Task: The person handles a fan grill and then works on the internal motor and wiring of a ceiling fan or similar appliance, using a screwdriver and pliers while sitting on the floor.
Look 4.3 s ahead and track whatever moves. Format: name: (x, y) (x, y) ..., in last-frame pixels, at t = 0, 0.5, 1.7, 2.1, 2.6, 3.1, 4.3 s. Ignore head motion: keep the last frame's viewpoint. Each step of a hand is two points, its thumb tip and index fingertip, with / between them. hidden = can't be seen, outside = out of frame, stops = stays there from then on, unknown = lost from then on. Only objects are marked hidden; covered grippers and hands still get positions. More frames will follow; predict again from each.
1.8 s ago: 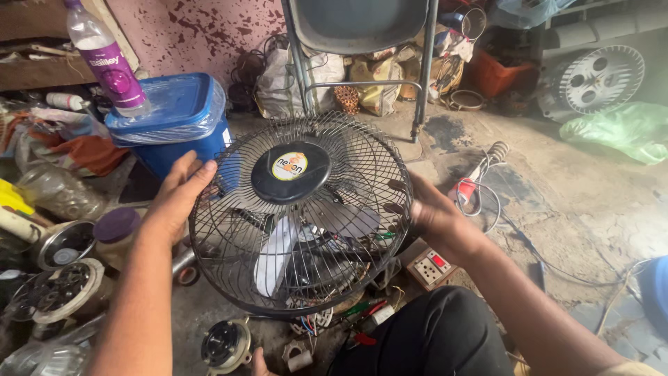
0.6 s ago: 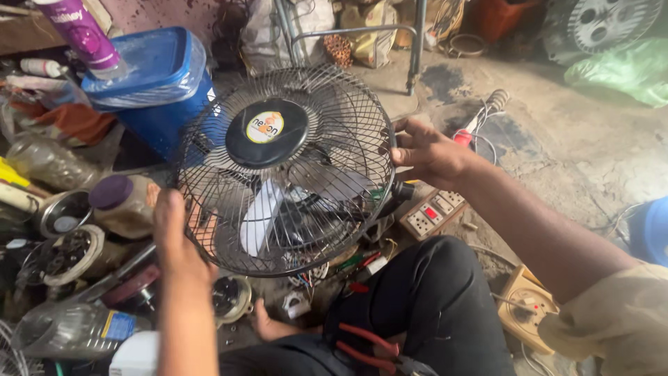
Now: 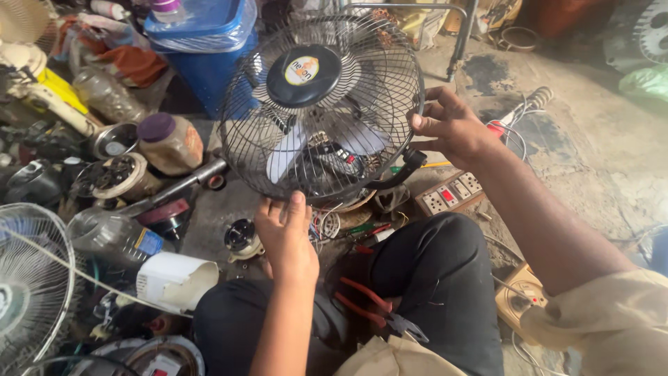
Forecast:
black table fan with wire cage: (324, 123) (322, 126) (354, 68) (331, 106) (338, 114) (345, 106) (347, 106)
left hand: (297, 199)/(272, 189) (276, 190)/(252, 175) (431, 99)/(381, 56) (309, 170)/(256, 149) (300, 173)/(261, 152) (312, 179)/(269, 157) (241, 150)/(260, 147)

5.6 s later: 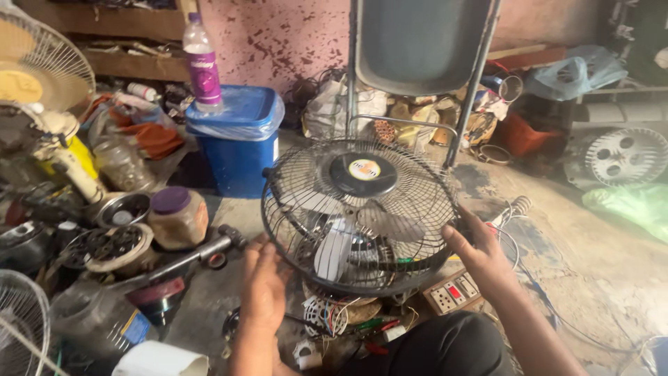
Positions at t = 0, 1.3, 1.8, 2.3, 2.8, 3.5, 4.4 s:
black table fan with wire cage: (360, 219) (357, 224) (355, 233) (361, 220) (359, 219) (357, 192) (356, 190)
left hand: (267, 247)/(269, 235) (283, 252)/(267, 234) (278, 251)/(262, 236) (262, 242)/(259, 227) (282, 256)/(289, 240) (262, 254)/(253, 242) (268, 253)/(253, 234)
right hand: (446, 232)/(459, 210) (438, 240)/(446, 224) (443, 247)/(443, 227) (456, 256)/(450, 234) (451, 260)/(438, 236) (420, 263)/(426, 248) (413, 251)/(412, 242)

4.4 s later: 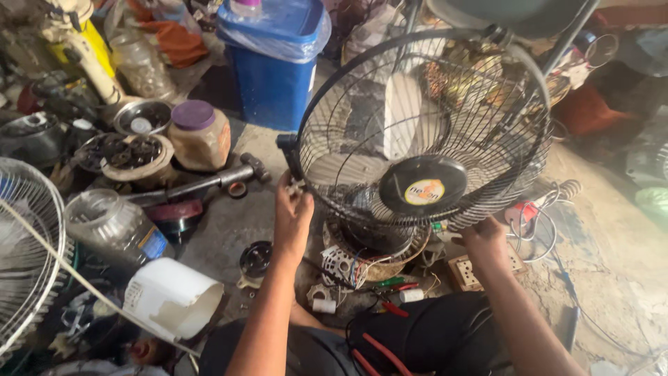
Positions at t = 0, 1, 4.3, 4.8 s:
black table fan with wire cage: (417, 141) (403, 146) outside outside
left hand: (309, 195)/(290, 169) (345, 243)/(322, 219) unknown
right hand: (461, 222)/(460, 212) (526, 160)/(516, 151) (625, 294)/(617, 293) (544, 290)/(553, 278)

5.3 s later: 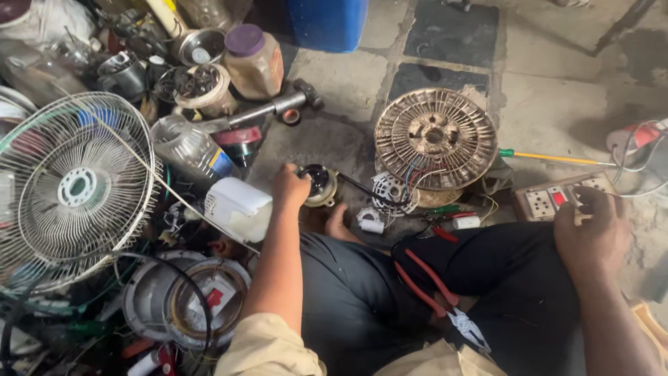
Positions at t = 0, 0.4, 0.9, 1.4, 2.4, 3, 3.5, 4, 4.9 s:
black fan motor with cream flange: (317, 185) (318, 186) (316, 153) (320, 167) (372, 139) (364, 136) (382, 123) (439, 139) (432, 124)
left hand: (305, 174)/(294, 168) (325, 169)/(297, 177) (308, 150)/(293, 159) (306, 158)/(292, 166) (348, 123)/(366, 121) (330, 111)/(354, 108) (338, 123)/(358, 97) (438, 159)/(406, 107) (432, 150)/(419, 112)
right hand: (573, 208)/(579, 204) (567, 210)/(576, 201) (561, 208)/(572, 196) (552, 206)/(564, 198) (500, 196)/(508, 184) (370, 152)/(395, 113) (410, 128)/(406, 92) (472, 115)/(448, 114) (441, 134)/(451, 139)

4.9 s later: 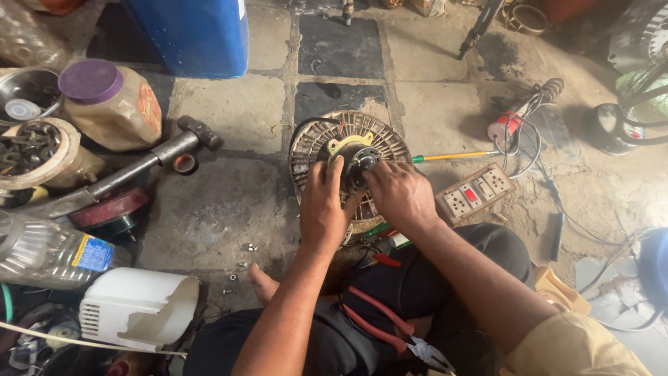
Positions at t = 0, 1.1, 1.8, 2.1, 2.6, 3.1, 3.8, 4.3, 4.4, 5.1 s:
black fan motor with cream flange: (355, 165) (357, 166) (356, 167) (356, 171) (359, 167) (342, 169) (354, 166) (354, 164) (373, 160) (380, 163)
dark grey-brown rag: (422, 198) (422, 198) (422, 198) (409, 211) (406, 213) (374, 173) (468, 184) (390, 162) (398, 161) (391, 184)
left hand: (362, 192)/(338, 155) (341, 190)/(331, 156) (341, 183)/(317, 157) (337, 158)/(321, 146) (326, 162)/(342, 165) (318, 166)/(328, 174) (321, 170)/(340, 178) (342, 184)/(345, 184) (367, 192)/(349, 183) (382, 178)/(366, 153)
right hand: (368, 174)/(378, 176) (373, 171)/(384, 180) (426, 172)/(433, 159) (415, 191)/(412, 185) (413, 211)/(418, 184) (385, 180)/(392, 144) (472, 202)/(474, 180) (398, 183)/(391, 158) (403, 173)/(395, 154) (399, 216)/(389, 196)

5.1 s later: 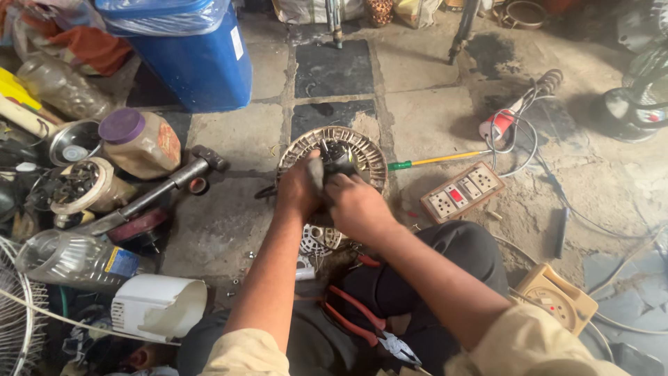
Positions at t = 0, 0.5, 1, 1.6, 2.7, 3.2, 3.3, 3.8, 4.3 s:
black fan motor with cream flange: (332, 165) (330, 169) (335, 167) (332, 168) (327, 172) (329, 168) (327, 170) stops
dark grey-brown rag: (324, 180) (351, 161) (343, 216) (368, 216) (321, 156) (365, 174) (384, 184) (381, 240) (381, 240)
left hand: (334, 178)/(320, 158) (341, 186)/(316, 151) (327, 188)/(318, 155) (348, 195)/(300, 153) (338, 196)/(306, 169) (340, 198)/(301, 166) (340, 195)/(301, 164) (321, 211)/(289, 179) (307, 202)/(278, 177)
right hand: (338, 207)/(331, 192) (343, 187)/(355, 172) (355, 195)/(352, 184) (389, 202)/(386, 181) (334, 145)/(344, 139) (367, 137)/(375, 141) (388, 165)/(396, 168) (328, 167)/(327, 148) (331, 165)/(327, 157)

